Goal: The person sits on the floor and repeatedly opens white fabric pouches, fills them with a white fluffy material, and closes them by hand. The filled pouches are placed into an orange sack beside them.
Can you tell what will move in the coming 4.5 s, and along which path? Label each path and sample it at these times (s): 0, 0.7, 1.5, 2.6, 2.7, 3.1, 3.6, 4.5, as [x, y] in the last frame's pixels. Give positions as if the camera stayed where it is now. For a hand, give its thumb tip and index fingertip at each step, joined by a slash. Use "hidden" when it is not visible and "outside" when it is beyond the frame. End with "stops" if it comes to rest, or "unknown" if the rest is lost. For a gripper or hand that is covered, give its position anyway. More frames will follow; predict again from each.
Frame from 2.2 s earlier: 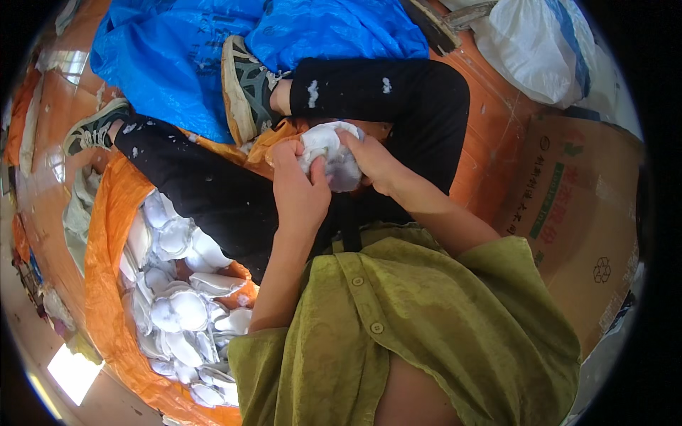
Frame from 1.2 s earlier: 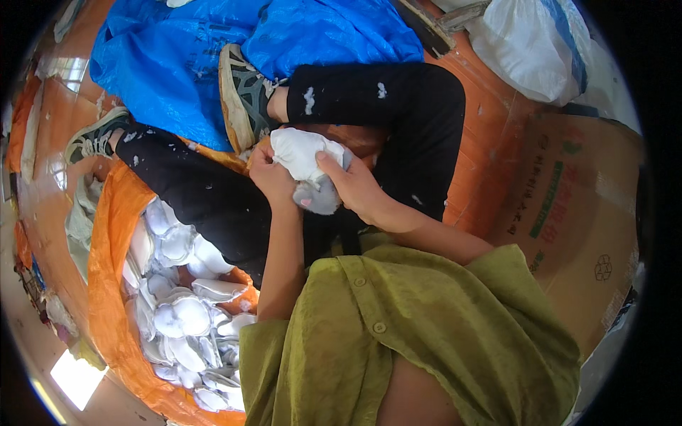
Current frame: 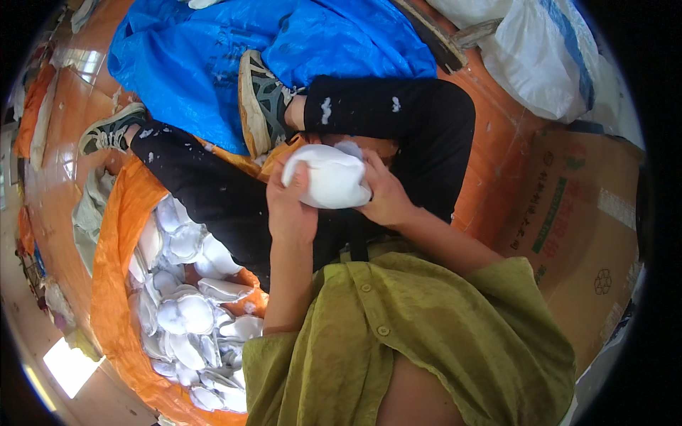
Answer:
white and grey plush pouch: [328, 177] [341, 193] [349, 195] [345, 173] [341, 185] [321, 177] [306, 186] hidden
left hand: [303, 165]/[299, 154] [298, 156]/[308, 161] [316, 187]/[317, 165] [348, 203]/[342, 187] [340, 193]/[337, 171] [311, 171]/[307, 161] [283, 161]/[284, 154] [197, 260]/[184, 265]
right hand: [343, 204]/[347, 173] [342, 187]/[345, 187] [348, 192]/[341, 174] [350, 166]/[342, 146] [344, 184]/[337, 164] [347, 159]/[335, 136] [324, 199]/[327, 184] [292, 125]/[297, 134]

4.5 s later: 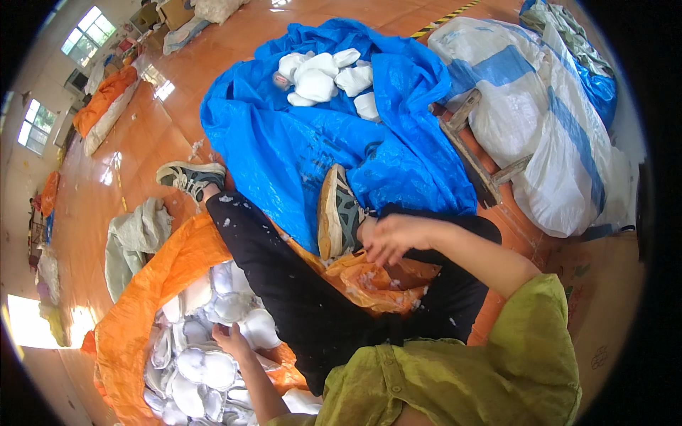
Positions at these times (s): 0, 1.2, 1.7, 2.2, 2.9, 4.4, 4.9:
white and grey plush pouch: [227, 309] [243, 326] [376, 275] [376, 283] [397, 275] [398, 284] [364, 278]
left hand: [232, 325]/[217, 324] [216, 336]/[214, 334] [350, 276]/[356, 266] [351, 290]/[354, 279] [373, 297]/[382, 283] [374, 289]/[361, 274] [359, 286]/[360, 275]
right hand: [369, 241]/[368, 248] [376, 262]/[373, 265] [392, 279]/[387, 259] [406, 275]/[399, 266] [420, 253]/[415, 264] [419, 264]/[425, 276] [419, 255]/[416, 258]

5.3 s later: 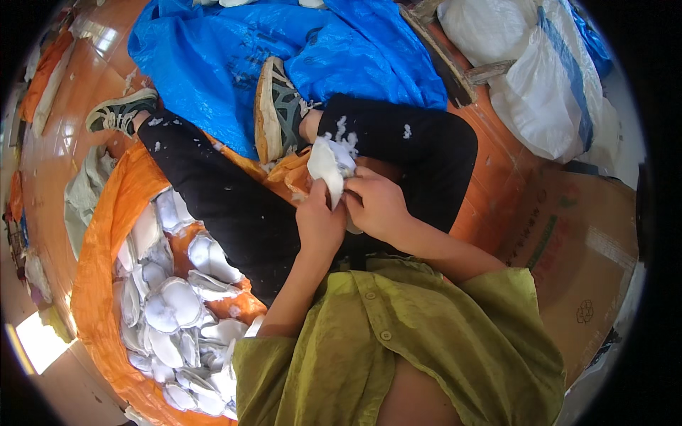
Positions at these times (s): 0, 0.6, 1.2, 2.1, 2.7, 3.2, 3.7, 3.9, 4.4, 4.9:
white and grey plush pouch: [332, 170] [338, 169] [355, 186] [362, 200] [362, 197] [362, 213] [360, 213] [357, 212] [358, 215] [353, 209]
left hand: [341, 193]/[332, 188] [332, 191]/[324, 195] [343, 191]/[339, 171] [349, 199]/[344, 163] [352, 200]/[338, 172] [350, 220]/[339, 194] [337, 204]/[335, 189] [342, 213]/[336, 206] [337, 214]/[336, 206] [346, 214]/[344, 206]
right hand: [339, 201]/[347, 191] [362, 183]/[362, 181] [365, 203]/[366, 198] [366, 204]/[378, 206] [368, 200]/[379, 189] [369, 210]/[367, 186] [360, 206]/[368, 186] [364, 202]/[367, 196] [362, 201]/[359, 201] [362, 211]/[362, 208]

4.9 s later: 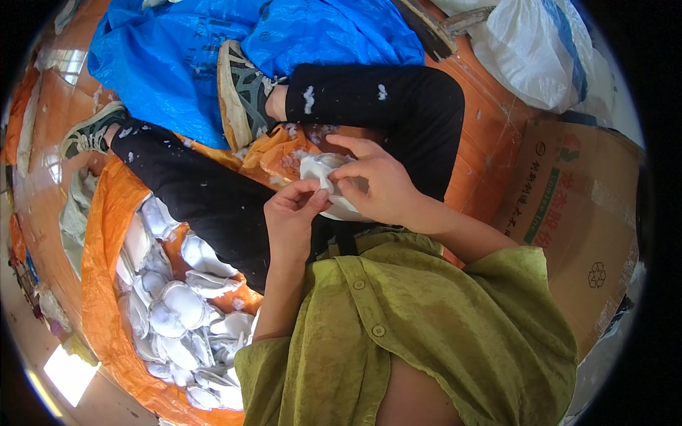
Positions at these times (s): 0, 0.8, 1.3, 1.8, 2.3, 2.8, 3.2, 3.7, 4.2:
white and grey plush pouch: [332, 185] [343, 190] [335, 183] [342, 188] [345, 188] [346, 186] [338, 180] [348, 190] [351, 196]
left hand: [325, 192]/[323, 184] [326, 189]/[324, 189] [333, 184]/[335, 192] [326, 184]/[333, 191] [325, 182]/[331, 187] [329, 184]/[333, 188] [335, 193]/[321, 202] [328, 196]/[315, 200] [333, 201]/[323, 195]
right hand: [343, 186]/[342, 183] [344, 179]/[345, 176] [340, 181]/[341, 178] [341, 188]/[344, 182] [338, 183]/[349, 184] [345, 174]/[347, 175] [351, 183]/[356, 174] [363, 178]/[369, 169] [372, 185]/[379, 175]

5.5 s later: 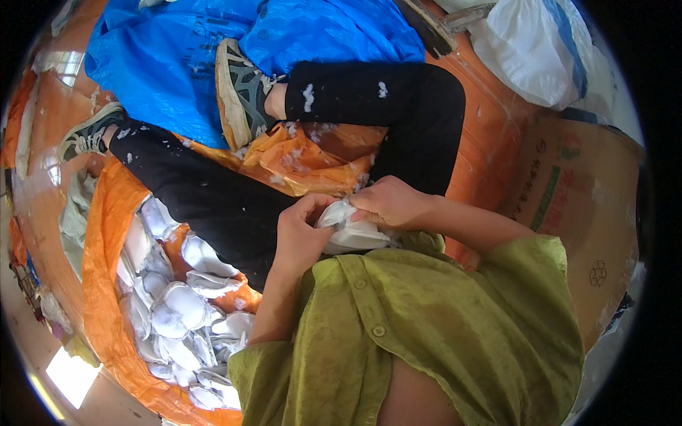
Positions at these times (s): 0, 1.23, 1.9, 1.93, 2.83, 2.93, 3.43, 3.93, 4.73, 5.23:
white and grey plush pouch: [351, 227] [347, 226] [355, 206] [353, 204] [304, 183] [285, 190] [261, 210] [276, 224] [298, 188] [299, 182]
left hand: [335, 226]/[335, 210] [328, 201]/[340, 201] [341, 200]/[346, 184] [337, 199]/[341, 182] [292, 195]/[284, 178] [280, 201]/[274, 185] [241, 220]/[221, 212] [245, 216]/[228, 193] [289, 189]/[284, 180] [282, 202]/[254, 179]
right hand: [355, 223]/[365, 213] [349, 216]/[337, 199] [346, 195]/[363, 191] [346, 195]/[364, 191] [291, 166]/[308, 163] [267, 179]/[280, 172] [225, 167]/[231, 172] [254, 209]/[242, 199] [257, 183]/[260, 178] [275, 146]/[276, 155]

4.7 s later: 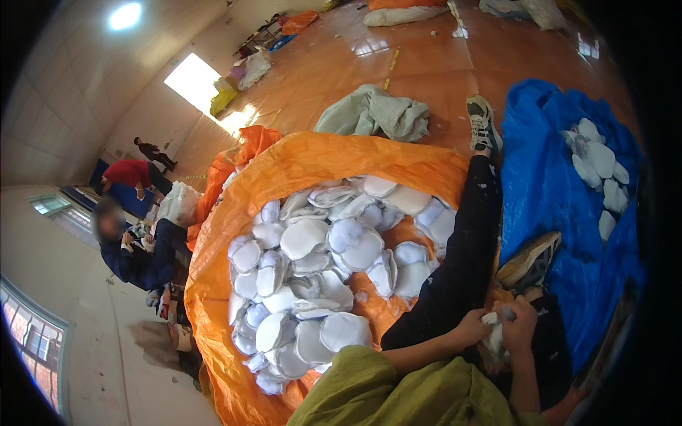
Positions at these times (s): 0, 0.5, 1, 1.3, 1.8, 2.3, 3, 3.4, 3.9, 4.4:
white and grey plush pouch: [496, 334] [507, 336] [525, 354] [527, 357] [513, 368] [526, 360] [523, 371] [525, 362] [521, 372] [521, 366]
left hand: [490, 327]/[491, 321] [499, 331]/[510, 310] [520, 340]/[526, 329] [526, 343]/[530, 337] [521, 342]/[522, 337] [523, 352]/[536, 339] [518, 367]/[532, 352] [524, 357]/[526, 351] [531, 361]/[527, 360] [530, 351]/[528, 348]
right hand: [502, 310]/[505, 311] [524, 314]/[514, 313] [546, 343]/[541, 342] [553, 345]/[544, 341] [525, 359]/[535, 352] [537, 349]/[542, 350] [546, 350]/[541, 354] [545, 354]/[542, 351] [539, 362]/[534, 358] [537, 361]/[534, 355]

